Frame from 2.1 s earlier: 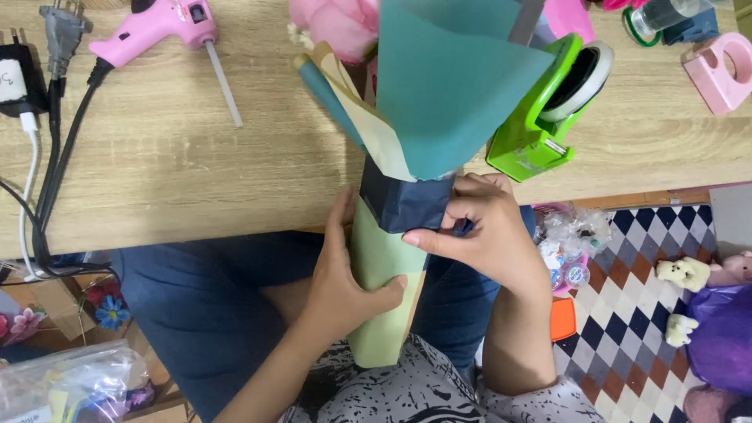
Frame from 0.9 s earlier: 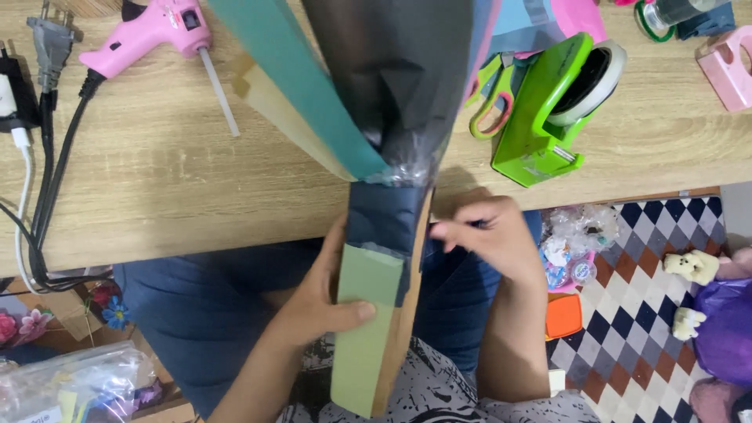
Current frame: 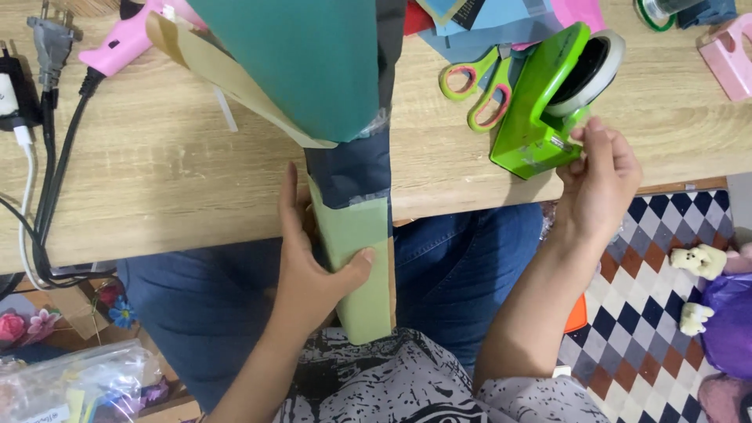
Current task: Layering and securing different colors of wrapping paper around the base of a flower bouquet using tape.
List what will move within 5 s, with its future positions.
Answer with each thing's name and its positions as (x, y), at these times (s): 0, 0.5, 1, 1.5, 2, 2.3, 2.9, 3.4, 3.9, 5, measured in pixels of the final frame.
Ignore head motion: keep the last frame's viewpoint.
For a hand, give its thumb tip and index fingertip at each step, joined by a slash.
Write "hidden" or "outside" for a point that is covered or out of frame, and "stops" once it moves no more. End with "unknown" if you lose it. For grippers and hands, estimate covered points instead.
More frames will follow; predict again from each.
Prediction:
paper-wrapped flower bouquet: (344, 135) (352, 138) (356, 142) (351, 138) (345, 131) (339, 130) (315, 152) (336, 148) (308, 144) (321, 142)
strip of clear tape: hidden hidden hidden hidden (430, 218) (457, 217) (483, 221) (492, 213) (425, 234) (408, 257)
left hand: (365, 256)/(291, 167) (370, 262)/(303, 173) (372, 266)/(312, 177) (367, 267)/(304, 177) (368, 258)/(299, 172) (368, 257)/(289, 177) (377, 251)/(296, 175) (393, 266)/(310, 169) (383, 251)/(294, 180) (395, 245)/(295, 166)
right hand: (600, 125)/(589, 133) (555, 164)/(529, 188) (545, 158)/(523, 191) (545, 159)/(527, 195) (479, 255)/(469, 197) (369, 283)/(435, 188) (373, 282)/(460, 190) (384, 284)/(474, 181) (423, 267)/(417, 270) (406, 254)/(409, 273)

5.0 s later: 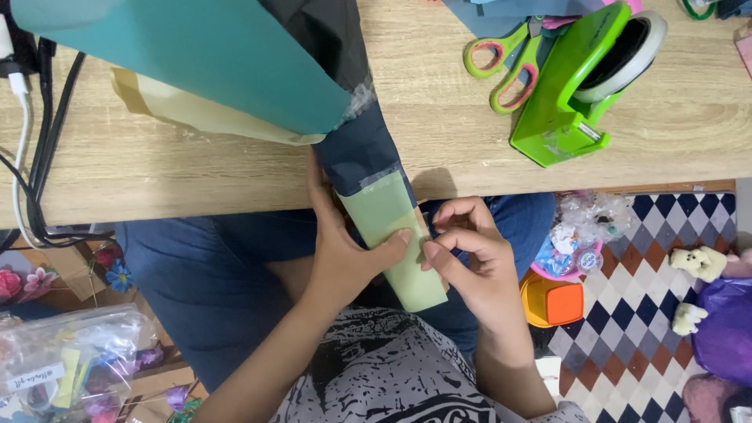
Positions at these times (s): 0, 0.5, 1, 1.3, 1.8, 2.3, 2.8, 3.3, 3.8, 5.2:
paper-wrapped flower bouquet: (344, 120) (345, 121) (349, 126) (366, 139) (369, 137) (375, 141) (376, 141) (370, 140) (365, 125) (388, 111)
left hand: (412, 236)/(315, 144) (411, 236)/(314, 145) (412, 240)/(315, 149) (411, 247)/(319, 152) (418, 244)/(323, 149) (420, 250)/(324, 153) (416, 247)/(316, 152) (416, 246)/(314, 150) (417, 242)/(316, 146) (334, 244)/(341, 196)
right hand: (422, 245)/(424, 265) (422, 241)/(422, 264) (421, 237)/(420, 266) (419, 233)/(425, 273) (425, 237)/(435, 278) (426, 248)/(440, 279) (421, 262)/(450, 292) (437, 306)/(460, 292) (430, 205)/(427, 231) (421, 202)/(430, 187)

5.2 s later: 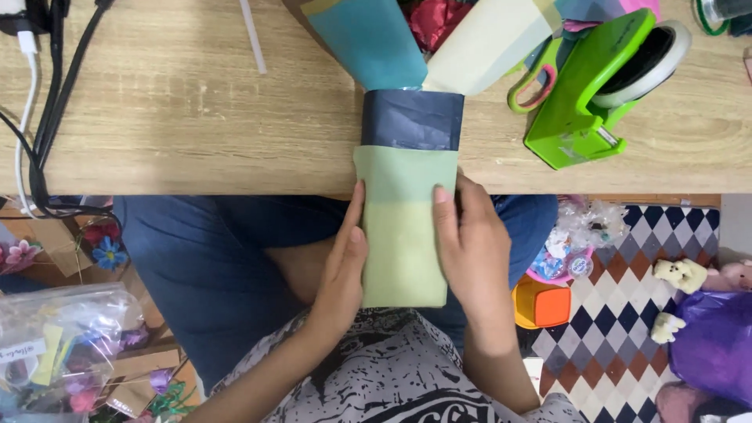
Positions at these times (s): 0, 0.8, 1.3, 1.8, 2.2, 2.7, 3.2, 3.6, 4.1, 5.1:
paper-wrapped flower bouquet: (414, 94) (421, 73) (405, 60) (416, 52) (402, 49) (397, 61) (387, 80) (404, 98) (426, 117) (417, 129)
left hand: (352, 224)/(356, 179) (361, 203)/(355, 161) (358, 186)/(347, 144) (380, 197)/(361, 144) (370, 196)/(356, 145) (364, 209)/(400, 198) (365, 238)/(367, 222) (378, 247)/(348, 185) (381, 258)/(354, 195) (379, 263)/(354, 199)
right hand: (439, 189)/(447, 175) (448, 229)/(461, 166) (436, 260)/(411, 246) (441, 273)/(418, 255) (448, 252)/(441, 239) (439, 261)/(440, 261) (577, 203)/(599, 190) (607, 121)/(588, 123) (636, 133)/(615, 131) (591, 160)/(565, 184)

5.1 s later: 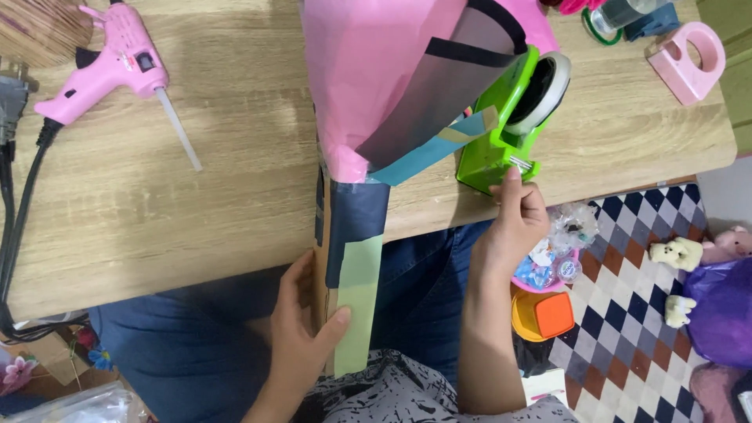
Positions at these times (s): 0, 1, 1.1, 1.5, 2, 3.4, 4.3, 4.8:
strip of clear tape: hidden (498, 180) (494, 190) (441, 233) (363, 248) (346, 239) (348, 249) hidden
right hand: (517, 175)/(501, 201) (511, 183)/(505, 205) (508, 193)/(492, 203) (455, 228)/(451, 218) (381, 246)/(382, 180) (356, 229)/(328, 178) (359, 244)/(346, 245) (333, 242)/(322, 208)

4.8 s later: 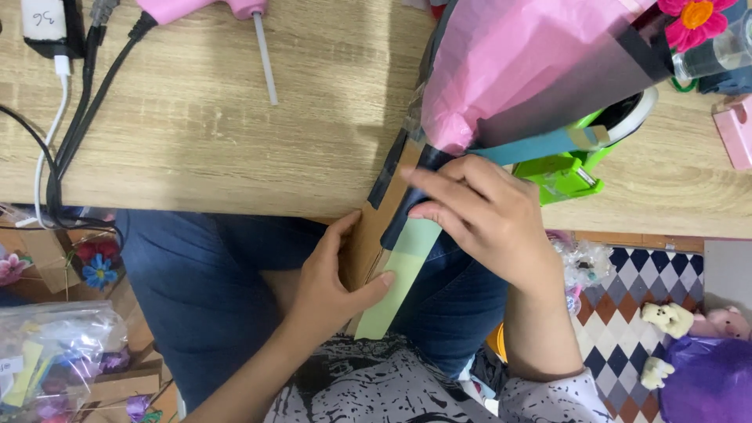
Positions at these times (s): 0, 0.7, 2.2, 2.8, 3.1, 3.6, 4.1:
paper-wrapped flower bouquet: (442, 147) (447, 136) (440, 139) (416, 103) (415, 108) (411, 114) (384, 111)
left hand: (390, 280)/(358, 216) (389, 279)/(355, 215) (396, 305)/(375, 224) (404, 282)/(372, 208) (403, 290)/(373, 212) (405, 287)/(358, 208) (399, 290)/(354, 206)
right hand: (408, 207)/(409, 170) (411, 172)/(401, 156) (593, 167)/(581, 173) (574, 205)/(572, 210) (577, 187)/(556, 219) stops

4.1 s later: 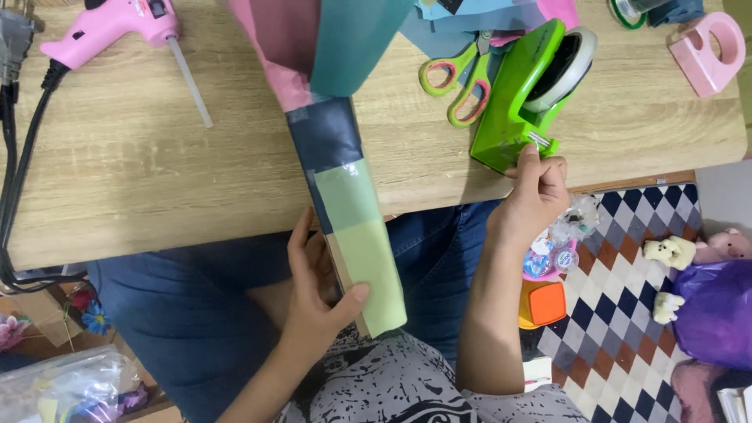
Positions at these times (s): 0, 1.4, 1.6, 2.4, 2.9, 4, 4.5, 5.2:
paper-wrapped flower bouquet: (318, 108) (329, 113) (338, 111) (351, 106) (351, 107) (345, 112) stops
strip of clear tape: hidden (527, 157) (500, 196) (395, 245) (387, 237) (381, 241) (377, 243) (377, 247)
left hand: (366, 288)/(310, 210) (386, 281)/(314, 203) (391, 280)/(317, 203) (406, 272)/(319, 199) (406, 272)/(319, 199) (402, 278)/(319, 199) stops
right hand: (533, 150)/(520, 184) (523, 163)/(518, 194) (522, 195)/(505, 210) (400, 261)/(401, 238) (391, 249)/(415, 172) (389, 242)/(403, 169) (379, 227)/(402, 167) (369, 223)/(394, 174)

